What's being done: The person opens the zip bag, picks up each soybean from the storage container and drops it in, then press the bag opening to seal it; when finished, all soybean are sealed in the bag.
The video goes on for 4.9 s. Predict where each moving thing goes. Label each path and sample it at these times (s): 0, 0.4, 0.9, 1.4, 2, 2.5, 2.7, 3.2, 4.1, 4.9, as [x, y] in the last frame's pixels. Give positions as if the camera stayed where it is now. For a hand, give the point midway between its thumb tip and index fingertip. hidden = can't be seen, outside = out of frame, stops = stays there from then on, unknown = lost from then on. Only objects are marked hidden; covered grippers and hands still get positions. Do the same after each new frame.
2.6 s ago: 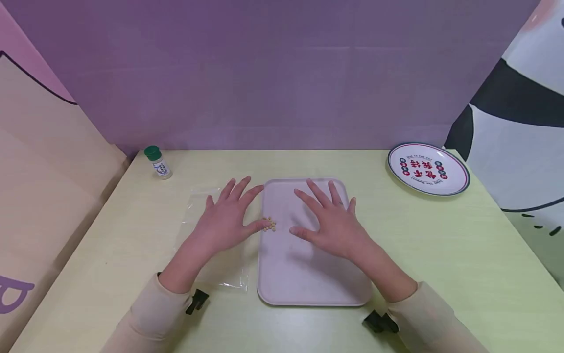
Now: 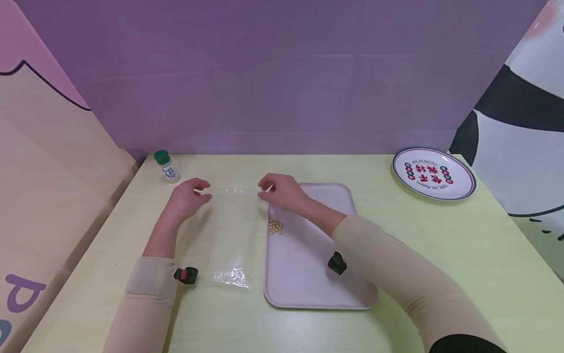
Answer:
clear plastic zip bag: [224, 236] [224, 236] [223, 235] [223, 237] [223, 241] [222, 243] [221, 243] [219, 244] [226, 230] [224, 225]
left hand: [224, 190] [222, 193] [219, 198] [217, 198] [217, 193] [220, 186] [221, 184] [226, 182] [234, 181] [249, 187]
right hand: [271, 191] [267, 190] [265, 194] [267, 193] [266, 195] [265, 196] [263, 197] [258, 197] [272, 209] [277, 212]

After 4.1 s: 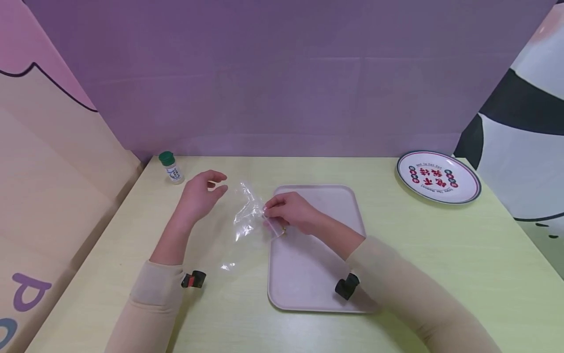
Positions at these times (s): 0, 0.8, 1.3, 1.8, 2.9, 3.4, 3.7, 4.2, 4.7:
left hand: [238, 182] [254, 189] [266, 194] [279, 202] [282, 206] [279, 201] [282, 203] stops

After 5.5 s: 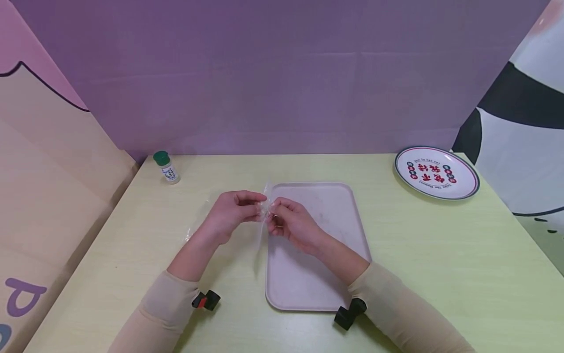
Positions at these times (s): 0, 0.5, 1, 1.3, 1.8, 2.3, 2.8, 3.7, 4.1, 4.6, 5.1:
clear plastic zip bag: [232, 226] [236, 224] [241, 216] [242, 216] [234, 224] [229, 225] stops
left hand: [274, 203] [263, 195] [245, 191] [241, 190] [253, 202] [252, 207] [256, 210] stops
right hand: [283, 210] [291, 207] [301, 202] [301, 204] [291, 214] [292, 217] [290, 211] [294, 224] stops

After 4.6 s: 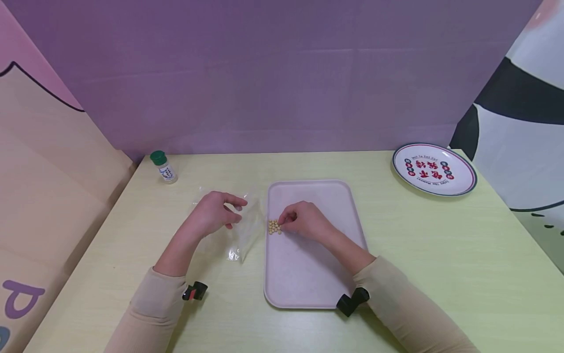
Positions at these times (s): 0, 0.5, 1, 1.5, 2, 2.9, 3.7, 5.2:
yellow soybean: [279, 225] [279, 223] [275, 209] [269, 210] [267, 213] [256, 227] hidden hidden
right hand: [293, 225] [294, 224] [288, 211] [282, 210] [281, 214] [281, 215] [288, 225] [292, 227]

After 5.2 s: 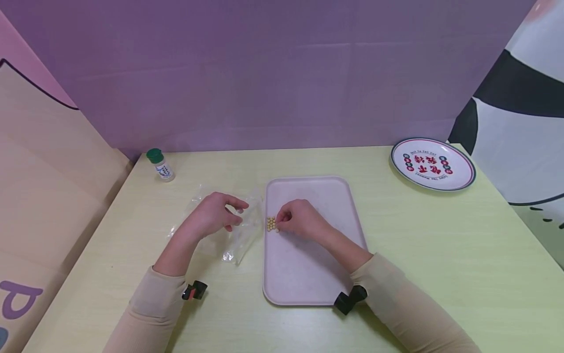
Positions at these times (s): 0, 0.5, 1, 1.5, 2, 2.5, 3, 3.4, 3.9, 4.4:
yellow soybean: [276, 224] [274, 214] [274, 206] [269, 207] [265, 213] [263, 217] hidden hidden hidden hidden
right hand: [291, 224] [288, 213] [286, 206] [281, 207] [278, 213] [277, 217] [281, 214] [284, 223] [287, 229] [290, 228]

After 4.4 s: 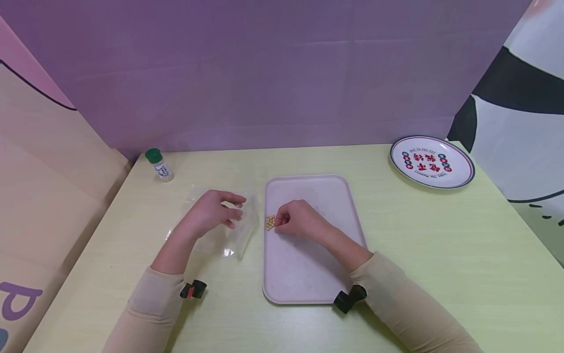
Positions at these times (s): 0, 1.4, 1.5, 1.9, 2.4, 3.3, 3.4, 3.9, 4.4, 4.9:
yellow soybean: [275, 228] [269, 208] [268, 207] [266, 207] [263, 210] hidden hidden hidden hidden hidden
left hand: [256, 207] [260, 209] [262, 209] stops
right hand: [289, 227] [283, 209] [283, 209] [279, 208] [277, 210] [285, 214] [285, 218] stops

